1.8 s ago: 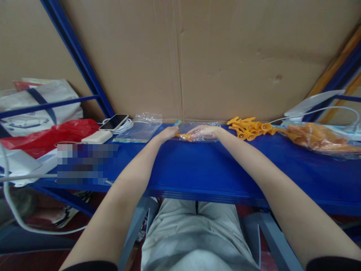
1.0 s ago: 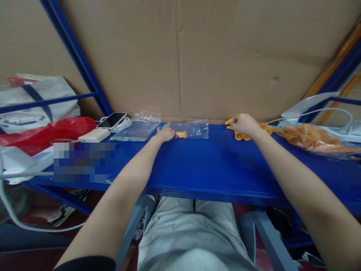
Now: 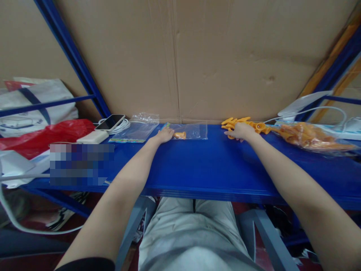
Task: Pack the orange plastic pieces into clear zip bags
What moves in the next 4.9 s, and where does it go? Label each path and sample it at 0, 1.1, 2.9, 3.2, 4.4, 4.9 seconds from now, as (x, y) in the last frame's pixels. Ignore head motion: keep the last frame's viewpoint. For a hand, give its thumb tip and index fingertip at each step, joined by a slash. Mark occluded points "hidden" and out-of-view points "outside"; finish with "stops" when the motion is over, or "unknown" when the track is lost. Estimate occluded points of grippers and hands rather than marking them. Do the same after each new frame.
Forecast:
clear zip bag with printed header: (186, 131) (186, 132) (204, 136) (204, 137) (191, 131) (188, 130)
orange plastic horn piece: (178, 135) (178, 135) (195, 139) (195, 140) (181, 135) (180, 134)
orange plastic horn piece: (231, 135) (233, 129) (198, 132) (199, 132) (184, 128) (182, 127)
orange plastic horn piece: hidden hidden hidden hidden (234, 135) (225, 134)
right hand: (224, 134)/(230, 137) (230, 121)/(230, 121) (205, 135)/(203, 133) (206, 136)/(206, 131) (226, 129)/(229, 133) (227, 134)/(219, 130)

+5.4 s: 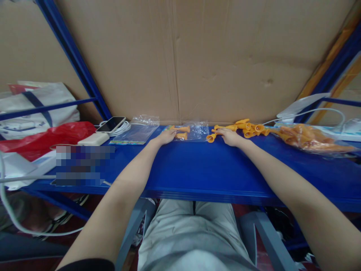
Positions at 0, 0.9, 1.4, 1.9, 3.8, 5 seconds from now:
clear zip bag with printed header: (188, 132) (187, 132) (187, 133) (191, 135) (192, 140) (194, 140)
orange plastic horn piece: (180, 135) (180, 135) (180, 135) (185, 139) (182, 143) (184, 144)
orange plastic horn piece: (182, 129) (182, 129) (182, 129) (184, 131) (186, 137) (189, 137)
orange plastic horn piece: (215, 135) (220, 135) (216, 127) (211, 132) (205, 134) (198, 134)
left hand: (176, 132)/(178, 131) (176, 130)/(176, 132) (178, 129)/(178, 127) (187, 135)/(189, 131) (180, 126)/(183, 128) (178, 123)/(181, 127)
right hand: (221, 136)/(213, 131) (229, 137)/(228, 139) (224, 129)/(223, 127) (220, 133)/(218, 129) (214, 139)/(215, 136) (204, 137)/(204, 136)

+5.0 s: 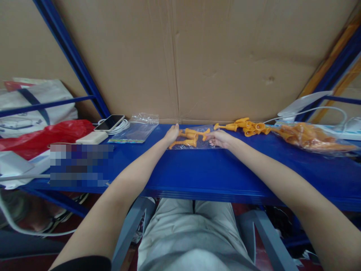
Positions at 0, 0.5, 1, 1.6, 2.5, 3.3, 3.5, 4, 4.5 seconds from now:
left hand: (178, 121)/(180, 125) (178, 123)/(183, 127) (178, 123)/(183, 128) (180, 123)/(185, 128) (189, 131)/(192, 130) (192, 136)/(191, 138) stops
right hand: (204, 136)/(204, 135) (205, 134)/(204, 134) (206, 133)/(202, 133) (205, 132)/(205, 129) (204, 135)/(206, 129) (201, 139)/(201, 139) (198, 142)/(195, 141) (197, 142)/(190, 137) (200, 139)/(197, 132)

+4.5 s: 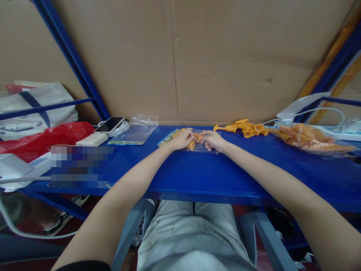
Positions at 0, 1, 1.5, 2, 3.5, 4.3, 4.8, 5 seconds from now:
clear zip bag with printed header: (191, 141) (190, 140) (189, 140) (187, 137) (183, 136) (183, 137) (192, 138) (194, 138)
orange plastic horn piece: (190, 145) (189, 145) (189, 144) (186, 142) (182, 141) (182, 140) (188, 143) (190, 143)
orange plastic horn piece: (197, 136) (197, 136) (196, 136) (193, 134) (188, 133) (187, 133) (190, 135) hidden
orange plastic horn piece: (225, 128) (225, 128) (225, 128) (225, 128) (217, 130) (214, 135) (207, 135) (200, 135)
left hand: (192, 136)/(192, 138) (192, 137)/(191, 138) (192, 136)/(191, 138) (187, 132)/(187, 136) (180, 129)/(181, 131) (180, 131)/(176, 127) (187, 133)/(186, 131) (188, 130)/(188, 131)
right hand: (200, 140)/(197, 134) (206, 137)/(202, 131) (204, 138)/(199, 132) (210, 132)/(205, 130) (220, 132)/(218, 131) (218, 135)/(216, 136) (210, 135)/(208, 136) (209, 137)/(207, 138)

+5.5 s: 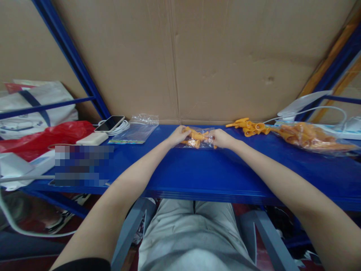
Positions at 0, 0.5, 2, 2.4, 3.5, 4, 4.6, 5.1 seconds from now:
clear zip bag with printed header: (195, 138) (195, 138) (191, 138) (191, 138) (194, 138) (192, 137) (192, 136) (184, 133)
orange plastic horn piece: (191, 143) (191, 144) (185, 143) (182, 142) hidden hidden hidden hidden
orange plastic horn piece: (202, 136) (202, 138) (196, 139) (195, 140) hidden hidden hidden hidden
left hand: (191, 131)/(189, 130) (191, 130)/(190, 131) (181, 126)/(183, 126) (174, 125)/(175, 129) (182, 132)/(181, 130) (186, 130)/(188, 132) (181, 130)/(183, 132) (174, 129)/(177, 130)
right hand: (206, 140)/(205, 143) (206, 141)/(209, 146) (205, 138)/(200, 137) (204, 138)/(208, 145) (200, 139)/(207, 142) unknown

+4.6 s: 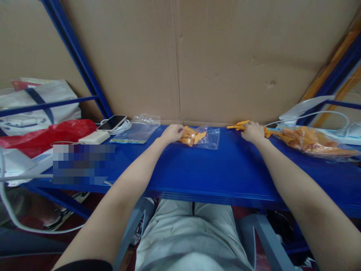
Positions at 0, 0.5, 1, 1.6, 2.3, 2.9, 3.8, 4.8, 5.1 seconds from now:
clear zip bag with printed header: (193, 137) (185, 134) (185, 135) (185, 134) (185, 134) (186, 135) (187, 135) (191, 134) (193, 134)
orange plastic horn piece: (239, 126) (237, 127) (230, 128) (227, 128) (226, 128) (210, 137) (207, 138) (204, 130) (203, 131)
left hand: (182, 131)/(184, 133) (175, 130)/(178, 130) (176, 131)/(179, 129) (176, 130)/(179, 129) (176, 130)/(178, 129) (176, 130)/(179, 130) (170, 126)/(167, 128) (174, 127)/(172, 128) (176, 126)/(177, 128)
right hand: (242, 130)/(242, 126) (240, 127)/(240, 122) (227, 120)/(232, 111) (220, 133)/(221, 131) (225, 134)/(227, 136) (214, 138)/(212, 139) (214, 137)/(214, 132) (215, 130)/(215, 130) (215, 133)/(214, 132)

